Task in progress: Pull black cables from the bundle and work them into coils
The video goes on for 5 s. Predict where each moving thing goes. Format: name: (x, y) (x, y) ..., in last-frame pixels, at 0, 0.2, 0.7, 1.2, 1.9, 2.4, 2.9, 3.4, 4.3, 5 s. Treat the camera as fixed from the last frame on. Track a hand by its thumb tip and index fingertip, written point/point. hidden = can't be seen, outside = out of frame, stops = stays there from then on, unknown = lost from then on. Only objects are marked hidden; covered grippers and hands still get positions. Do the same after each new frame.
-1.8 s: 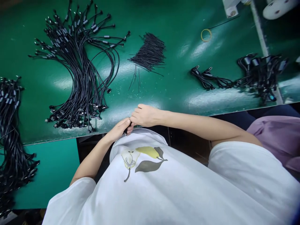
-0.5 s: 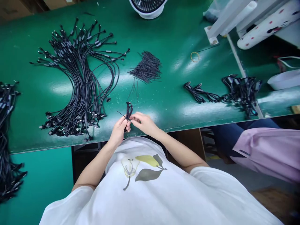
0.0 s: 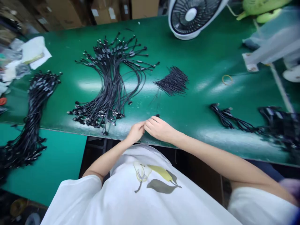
black cable: (151, 122) (149, 123) (141, 119) (136, 128) (148, 121) (149, 120) (144, 117) (190, 116) (222, 118) (222, 118)
left hand: (146, 127)/(145, 130) (148, 128)/(145, 132) (141, 117)/(144, 118) (136, 116)/(143, 124) (147, 124)/(148, 120) (150, 124)/(151, 114) (143, 113)/(152, 112) (150, 123)/(148, 116) (109, 105)/(111, 104) (122, 118)/(122, 117)
right hand: (147, 128)/(146, 128) (148, 130)/(147, 133) (142, 124)/(144, 126) (142, 126)/(142, 130) (150, 121)/(148, 123) (149, 120)/(146, 123) (144, 128)/(146, 116) (194, 126)/(189, 125) (126, 108)/(121, 101) (118, 70)/(120, 72)

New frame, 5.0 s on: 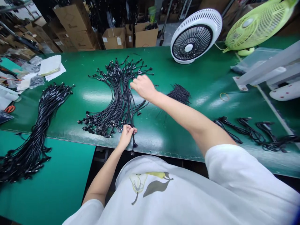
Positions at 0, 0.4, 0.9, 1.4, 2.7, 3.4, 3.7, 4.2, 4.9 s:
black cable: (132, 106) (141, 89) (163, 120) (166, 114) (160, 127) (159, 134) (157, 132) (157, 132) (166, 135)
left hand: (133, 128)/(133, 127) (122, 122)/(123, 119) (133, 124)/(132, 124) (121, 114)/(121, 114) (137, 135)/(137, 141) (159, 140)/(157, 143) (156, 133)/(155, 142) (149, 127)/(153, 136) (162, 138)/(156, 148)
right hand: (134, 85)/(134, 87) (160, 71)/(157, 77) (189, 123)/(178, 127) (189, 118)/(184, 120) (189, 124)/(182, 123) (163, 143)/(161, 145) (166, 127)/(161, 133) (172, 125)/(163, 130) (176, 127)/(168, 131)

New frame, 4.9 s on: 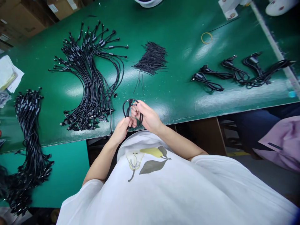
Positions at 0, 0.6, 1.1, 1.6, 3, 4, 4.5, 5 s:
black cable: (133, 112) (136, 122) (137, 118) (141, 118) (136, 110) (141, 107) (141, 108) (123, 105)
left hand: (129, 117)/(130, 127) (134, 123)/(133, 133) (136, 121)/(137, 132) (140, 123)/(145, 125) (139, 113)/(140, 116) (142, 111)/(143, 112) (139, 112)/(140, 118) (125, 107)/(126, 108)
right hand: (136, 101)/(135, 107) (139, 111)/(132, 110) (136, 108)/(134, 104) (132, 110)/(134, 118) (130, 108)/(132, 108) (136, 97)/(136, 100) (137, 97)/(138, 101) (163, 71)/(165, 72)

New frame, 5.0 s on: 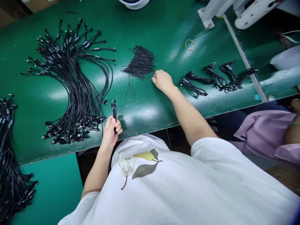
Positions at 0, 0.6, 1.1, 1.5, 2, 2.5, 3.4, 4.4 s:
black cable: (114, 115) (128, 115) (130, 136) (130, 132) (129, 124) (125, 114) (119, 119) (149, 105)
black twist tie: (150, 76) (127, 118) hidden hidden hidden hidden hidden hidden
left hand: (116, 118)/(118, 117) (128, 119)/(130, 118) (133, 132)/(132, 133) (133, 132)/(133, 131) (127, 124)/(130, 126) (125, 126)/(131, 126) (127, 127)/(127, 125) (118, 121)/(115, 113)
right hand: (152, 77)/(154, 78) (129, 123)/(129, 121) (132, 130)/(134, 129) (134, 130)/(134, 129) (130, 126)/(133, 126) (124, 121)/(129, 124) (123, 121)/(127, 124) (153, 109)/(152, 107)

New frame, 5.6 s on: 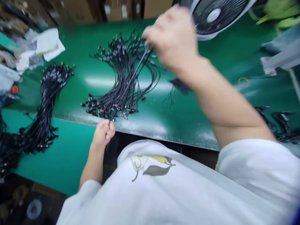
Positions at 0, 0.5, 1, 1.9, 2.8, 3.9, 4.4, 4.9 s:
black cable: (134, 76) (105, 61) (106, 83) (142, 99) (162, 117) (166, 122) (169, 123) (174, 122)
left hand: (107, 121)/(108, 128) (99, 108)/(101, 118) unknown
right hand: (146, 35)/(146, 42) (148, 53)/(133, 63) (154, 99)/(150, 95) (181, 110)/(176, 106) (171, 105)/(165, 114) (170, 98)/(165, 105) (169, 98)/(163, 107) (180, 94)/(165, 108)

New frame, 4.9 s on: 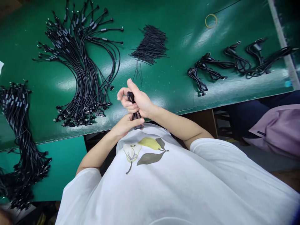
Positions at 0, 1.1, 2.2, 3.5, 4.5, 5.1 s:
black cable: (135, 109) (135, 115) (137, 107) (136, 112) (139, 116) (137, 113)
left hand: (145, 122)/(142, 123) (137, 112)/(135, 119) (143, 113)/(141, 117) (141, 108)/(141, 115) (143, 115)/(143, 120) (141, 107)/(140, 116)
right hand: (125, 78)/(120, 99) (140, 111)/(136, 111) (138, 103)/(136, 95) (133, 100)/(135, 103) (142, 114)/(144, 108) (142, 106)/(142, 106)

